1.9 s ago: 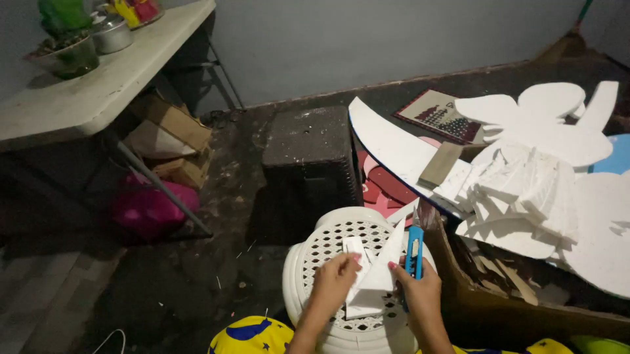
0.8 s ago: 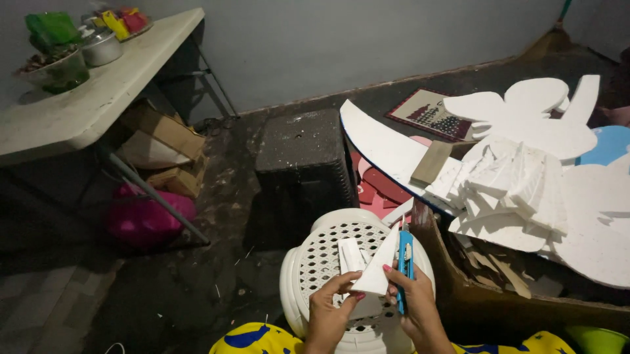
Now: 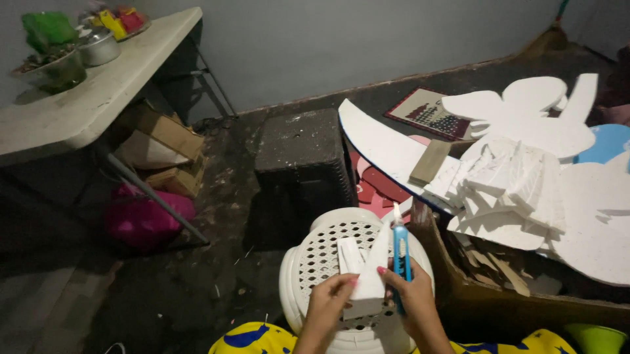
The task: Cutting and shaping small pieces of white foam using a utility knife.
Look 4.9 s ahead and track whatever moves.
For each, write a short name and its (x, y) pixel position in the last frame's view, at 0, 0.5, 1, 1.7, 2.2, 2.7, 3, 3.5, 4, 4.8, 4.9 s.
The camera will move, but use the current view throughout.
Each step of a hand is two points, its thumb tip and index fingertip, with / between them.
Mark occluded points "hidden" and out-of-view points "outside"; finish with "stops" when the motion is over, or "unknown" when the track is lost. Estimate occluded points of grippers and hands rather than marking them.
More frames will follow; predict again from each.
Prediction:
blue utility knife: (402, 256) (387, 272) (358, 298) (358, 293) (353, 294) (360, 291) (363, 285) stops
triangular white foam piece: (372, 275) (324, 257) (310, 256) (313, 261) (310, 259) (318, 264) (323, 263) (312, 252) (310, 250) (316, 251) (317, 252)
left hand: (354, 284)/(360, 280) (336, 270)/(341, 263) (326, 269)/(325, 259) (336, 274)/(335, 266) (331, 269)/(333, 264) (341, 277)/(344, 271) (346, 279)/(349, 273) (329, 262)/(333, 256) (329, 259)/(331, 252) (336, 260)/(338, 255) (338, 262)/(339, 255)
right hand: (381, 273)/(386, 267) (381, 287)/(387, 274) (360, 322)/(362, 297) (365, 317)/(360, 297) (362, 319)/(355, 299) (367, 314)/(360, 295) (373, 308)/(363, 289) (367, 310)/(366, 292) (368, 313)/(366, 295) stops

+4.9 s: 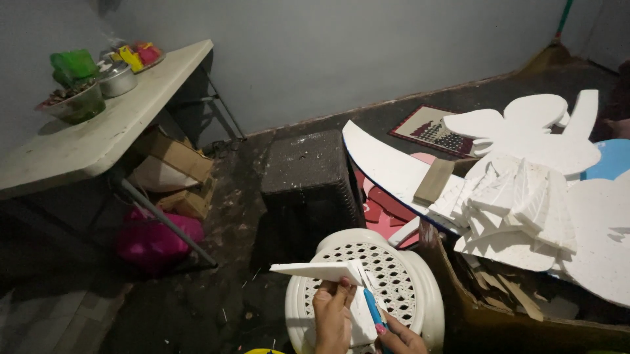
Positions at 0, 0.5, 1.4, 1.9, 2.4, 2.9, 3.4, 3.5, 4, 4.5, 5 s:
blue utility knife: (373, 308) (373, 309) (374, 307) (373, 306) (375, 307) (376, 305) (377, 304) (377, 304) (392, 304) (399, 284) (403, 276)
triangular white foam piece: (323, 270) (324, 274) (326, 273) (326, 271) (329, 272) (332, 272) (333, 272) (334, 276) (334, 272) (338, 266) (346, 265)
left hand: (344, 280)/(346, 273) (347, 284)/(348, 276) (351, 285)/(351, 276) (350, 286)/(350, 278) (352, 284)/(354, 280) (354, 287)/(357, 282) (356, 287)/(359, 284) (358, 290)/(360, 287) (355, 287)/(358, 282) (353, 279)/(357, 276) (363, 280)/(366, 278)
right hand: (381, 331)/(375, 314) (382, 332)/(375, 314) (383, 329)/(375, 313) (382, 328)/(374, 311) (383, 332)/(376, 315) (385, 329)/(377, 311) (387, 329)/(377, 310) (388, 327)/(378, 310) (401, 315)/(391, 303) (388, 313)/(387, 283) (386, 297)/(386, 301)

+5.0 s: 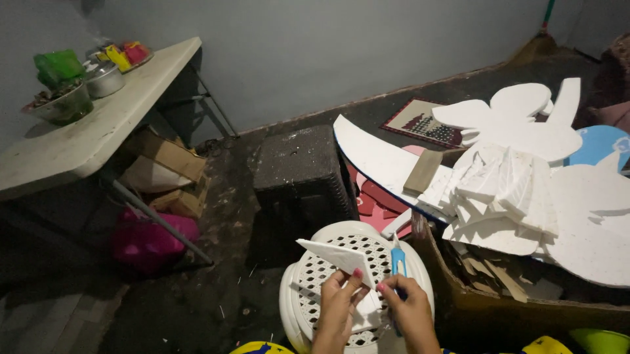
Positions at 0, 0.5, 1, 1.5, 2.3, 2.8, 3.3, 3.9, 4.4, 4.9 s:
blue utility knife: (399, 267) (399, 269) (391, 274) (416, 264) (419, 263) (421, 263) (422, 266) (436, 264) (440, 262) (448, 267)
triangular white foam piece: (342, 258) (350, 257) (356, 254) (372, 272) (376, 274) (375, 273) (378, 278) (385, 306) (371, 295) (361, 285)
left hand: (358, 272)/(362, 270) (368, 273)/(370, 271) (368, 280)/(368, 277) (376, 303)/(373, 293) (378, 305)/(374, 297) (376, 304)/(374, 294) (377, 311)/(372, 303) (364, 331)/(367, 311) (358, 317)/(354, 317) (359, 311)/(347, 303)
right hand: (381, 288)/(382, 292) (385, 283)/(383, 285) (380, 298)/(379, 296) (395, 286)/(390, 281) (397, 287)/(394, 285) (401, 289)/(399, 287) (402, 293)/(401, 286) (423, 275)/(417, 273) (428, 278)/(427, 280) (438, 275)/(430, 275)

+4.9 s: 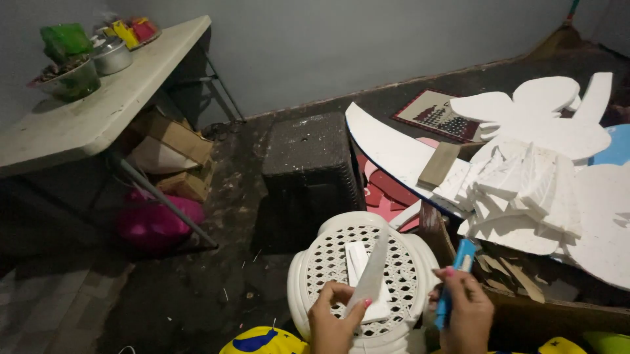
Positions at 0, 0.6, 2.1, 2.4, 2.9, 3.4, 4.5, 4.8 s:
blue utility knife: (460, 265) (451, 261) (423, 272) (418, 278) (409, 285) (409, 287) (402, 288) (401, 288)
triangular white foam piece: (369, 280) (401, 314) (378, 320) (375, 316) (368, 307) (361, 307) stops
left hand: (366, 306)/(354, 298) (377, 330)/(378, 322) (377, 281)/(388, 273) (375, 282)/(381, 264) (375, 274)/(375, 259) (370, 270)/(373, 258) stops
right hand: (449, 273)/(440, 274) (440, 279)/(431, 273) (415, 299)/(431, 257) (409, 307)/(420, 261) (407, 319)/(415, 271) (408, 322)/(410, 275) (405, 324)/(403, 280) (407, 323)/(403, 281)

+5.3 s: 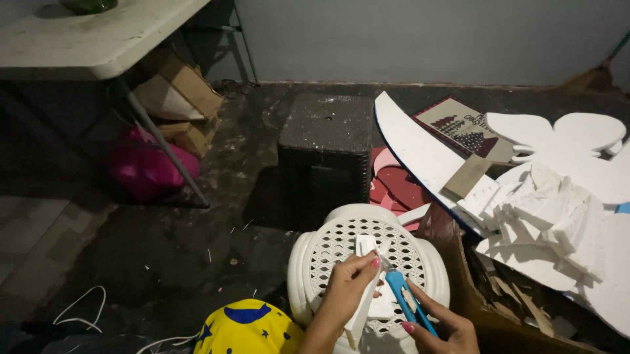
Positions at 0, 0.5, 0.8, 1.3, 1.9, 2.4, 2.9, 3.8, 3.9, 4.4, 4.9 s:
blue utility knife: (405, 295) (421, 278) (430, 271) (430, 274) (409, 283) (405, 285) (412, 279) (388, 286) (383, 298) (414, 308) (452, 297)
triangular white foam piece: (362, 309) (367, 304) (383, 318) (366, 304) (345, 298) (346, 287) (334, 290) (310, 296) (310, 295) (320, 279) (336, 285)
tapered white foam slab: (376, 285) (376, 285) (376, 285) (376, 285) (376, 285) (368, 270) (370, 229) (338, 254) (336, 257) (342, 265) (354, 268)
thin white foam offcut strip: hidden hidden hidden hidden hidden hidden (381, 258) (381, 258) (381, 261) (413, 261) (448, 262)
left hand: (378, 264)/(381, 256) (380, 274)/(385, 255) (393, 297)/(395, 273) (375, 275)/(367, 246) (350, 288)/(340, 268) (356, 293)/(349, 274) (341, 264)/(350, 233) (325, 276)/(314, 247) (322, 279)/(309, 254) (332, 285)/(317, 261) (346, 288)/(331, 265)
right hand: (405, 329)/(406, 287) (411, 308)/(432, 264) (404, 290)/(407, 295) (410, 291)/(410, 288) (384, 311)/(393, 307) (370, 309)/(388, 301) (387, 303)/(393, 294) (391, 318)/(405, 275) (394, 321)/(385, 294) (431, 311)/(427, 308) (449, 320)/(462, 310)

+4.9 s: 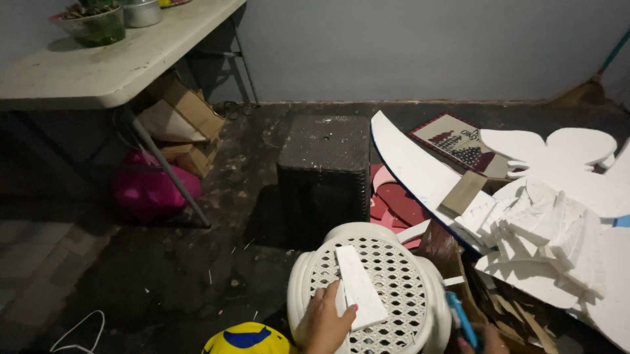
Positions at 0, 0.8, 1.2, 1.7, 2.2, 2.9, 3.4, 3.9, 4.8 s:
blue utility knife: (461, 317) (400, 290) (400, 287) (393, 290) (393, 295) (395, 302) (407, 299) (382, 289) (378, 290)
triangular white foam piece: (342, 307) (355, 286) (366, 298) (364, 309) stops
tapered white foam slab: (360, 289) (366, 310) stops
left hand: (352, 309)/(336, 285) (340, 287)/(340, 271) (360, 319)/(357, 289) (356, 305)/(351, 283) (357, 299)/(353, 279) stops
right hand: (460, 341)/(472, 330) (400, 315)/(408, 300) (400, 312)/(408, 301) (393, 313)/(399, 301) (396, 313)/(402, 299) (402, 325)/(406, 309) (414, 321)/(419, 308) (393, 319)/(389, 291) (387, 320)/(385, 293)

